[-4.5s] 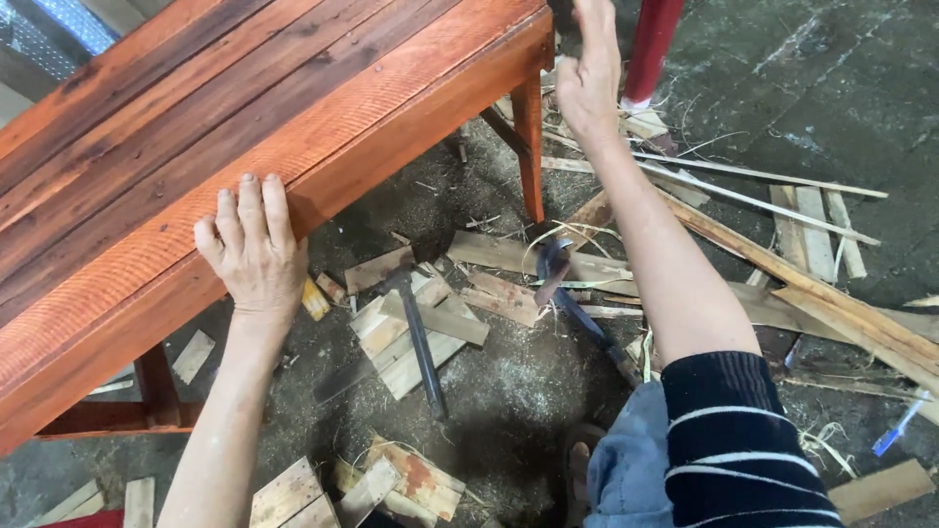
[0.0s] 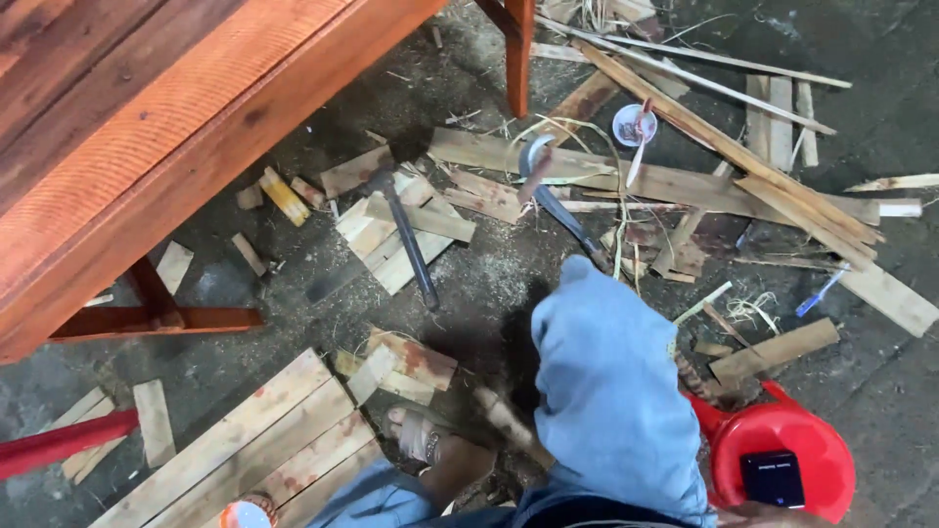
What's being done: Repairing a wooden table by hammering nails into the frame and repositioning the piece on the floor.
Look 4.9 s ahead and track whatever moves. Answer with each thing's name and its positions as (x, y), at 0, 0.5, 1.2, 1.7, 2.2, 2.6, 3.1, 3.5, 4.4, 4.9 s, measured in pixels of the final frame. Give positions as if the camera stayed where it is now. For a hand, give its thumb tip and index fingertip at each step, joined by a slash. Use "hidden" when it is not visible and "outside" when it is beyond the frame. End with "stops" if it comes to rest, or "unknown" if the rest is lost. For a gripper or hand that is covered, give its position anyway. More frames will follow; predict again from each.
red-stained wooden table: (161, 125) (161, 125) (161, 125) (161, 125) (236, 43) (243, 51) (252, 39) (247, 42) (249, 40) (241, 80)

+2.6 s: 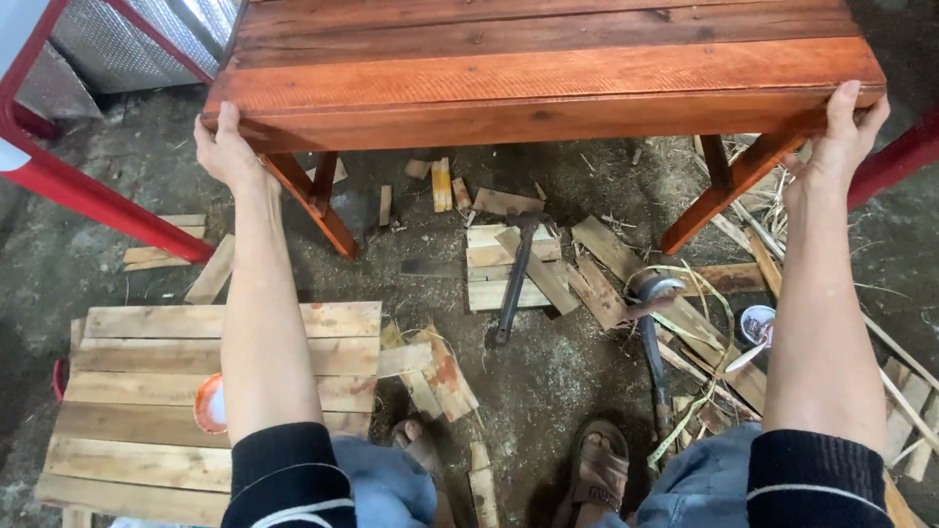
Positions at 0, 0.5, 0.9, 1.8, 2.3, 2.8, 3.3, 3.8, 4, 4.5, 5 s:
red-stained wooden table: (543, 66) (554, 62) (553, 62) (538, 61) (517, 79) (531, 70) (549, 62) (549, 63) (542, 59) (534, 61) (528, 59)
left hand: (229, 107)/(198, 117) (227, 107)/(206, 110) (227, 95)/(205, 131) (298, 178)/(308, 195) (305, 173)/(307, 195) (205, 119)/(207, 119) (220, 108)/(225, 120) (215, 105)/(224, 128) (213, 105)/(223, 125) (211, 104)/(221, 123) (203, 129)/(214, 124)
right hand: (851, 83)/(884, 96) (847, 90)/(878, 90) (850, 84)/(858, 88) (840, 84)/(840, 79) (857, 89)/(857, 109) (854, 80)/(894, 80) (854, 84)/(898, 77) (852, 86)/(897, 75) (853, 82)/(893, 75) (866, 82)/(904, 70) (866, 128)/(904, 82)

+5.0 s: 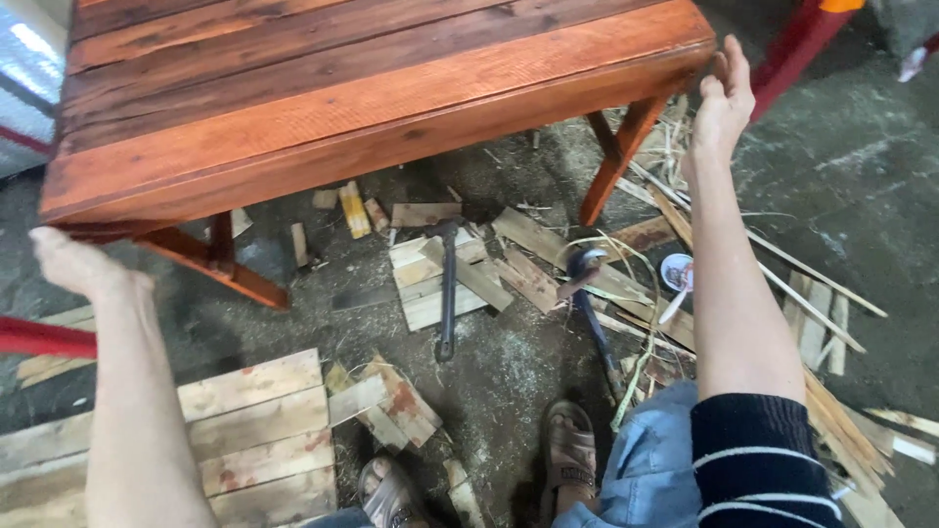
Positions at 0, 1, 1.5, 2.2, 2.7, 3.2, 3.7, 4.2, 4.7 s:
red-stained wooden table: (374, 88) (420, 73) (418, 72) (234, 298) stops
left hand: (40, 229)/(55, 219) (104, 251)/(102, 229) (55, 207)/(45, 202) (44, 247)/(77, 251) (361, 326)/(411, 305) (503, 410)/(509, 400) (410, 384)/(411, 384) (393, 455)/(387, 453) (376, 472)/(378, 465)
right hand: (708, 88)/(727, 41) (686, 98)/(709, 51) (694, 63)/(725, 47) (702, 113)/(747, 79) (549, 225)/(543, 221) (540, 383)/(536, 366) (520, 371)/(521, 366) (514, 331)/(507, 336) (478, 308)/(471, 317)

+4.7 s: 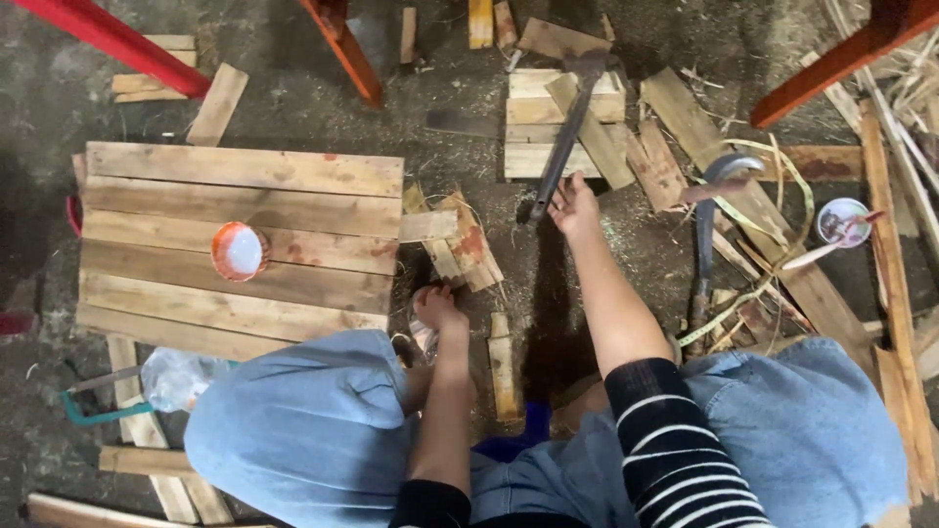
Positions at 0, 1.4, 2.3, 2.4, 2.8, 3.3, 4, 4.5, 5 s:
claw hammer: (565, 136) (565, 136) (573, 202) (576, 202) (579, 201) (626, 175) (648, 187) stops
small square slatted wood panel: (553, 126) (553, 126) (553, 126) (553, 126) (553, 126) (553, 126) (553, 126) (606, 165) (570, 185)
long thin wooden slat: (591, 132) (591, 132) (591, 132) (591, 132) (591, 132) (591, 132) (591, 132) (613, 168) (579, 185)
left hand: (421, 295)/(423, 291) (454, 277)/(448, 267) (559, 279)/(556, 276) (558, 281)/(554, 277) (543, 282)/(545, 282) (509, 280)/(510, 278) (494, 281)/(496, 280) (475, 284)/(476, 280) (435, 298)/(435, 290)
right hand: (579, 173)/(567, 181) (647, 245)/(644, 245) (603, 238)/(579, 251) (594, 236)/(560, 254) (562, 243)/(561, 268) (603, 242)/(623, 245) (608, 227)/(611, 243) (642, 205)/(651, 202) (607, 223)/(614, 219)

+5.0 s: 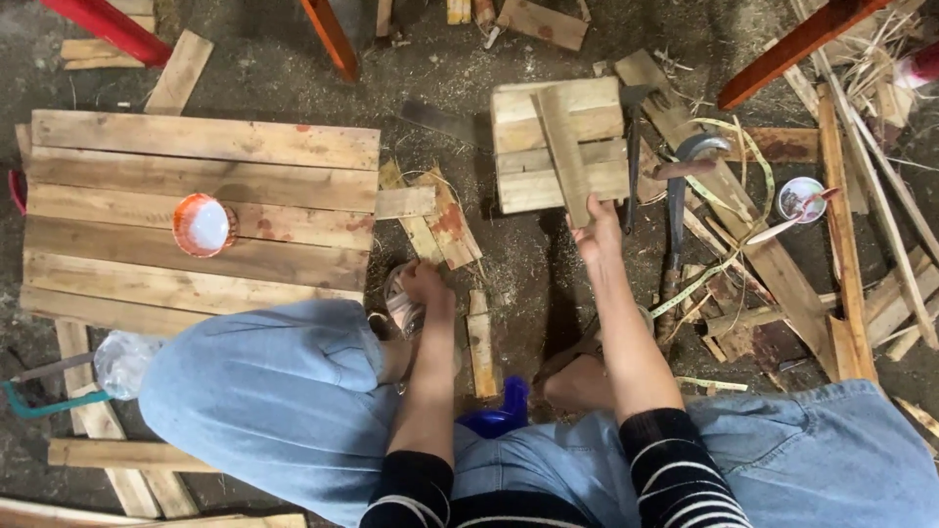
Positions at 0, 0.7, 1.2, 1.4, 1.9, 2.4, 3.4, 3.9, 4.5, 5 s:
small square slatted wood panel: (559, 144) (547, 161) stops
long thin wooden slat: (563, 155) (537, 162) (558, 158) (561, 183) (596, 189) (588, 195) (631, 137) (598, 196) (633, 202) (634, 192)
short wooden block: (405, 202) (407, 193) (467, 172) (489, 180) (498, 194) (509, 187) (486, 184) (481, 224) (530, 202) (531, 211)
left hand: (418, 273)/(418, 264) (399, 217)/(396, 183) (465, 159)/(461, 164) (466, 159)/(500, 166) (503, 190)/(493, 182) (520, 197)/(505, 184) (496, 197)/(478, 174) (488, 234)/(469, 213) (535, 228)/(525, 187) (544, 230)/(532, 177)
right hand: (591, 192)/(597, 189) (555, 218)/(553, 220) (566, 219)/(567, 217) (560, 231)/(557, 231) (605, 218)/(597, 219) (573, 231)/(579, 223) (608, 189)/(611, 183) (589, 235)/(591, 232) (630, 218)/(632, 228) (617, 209)/(625, 217)

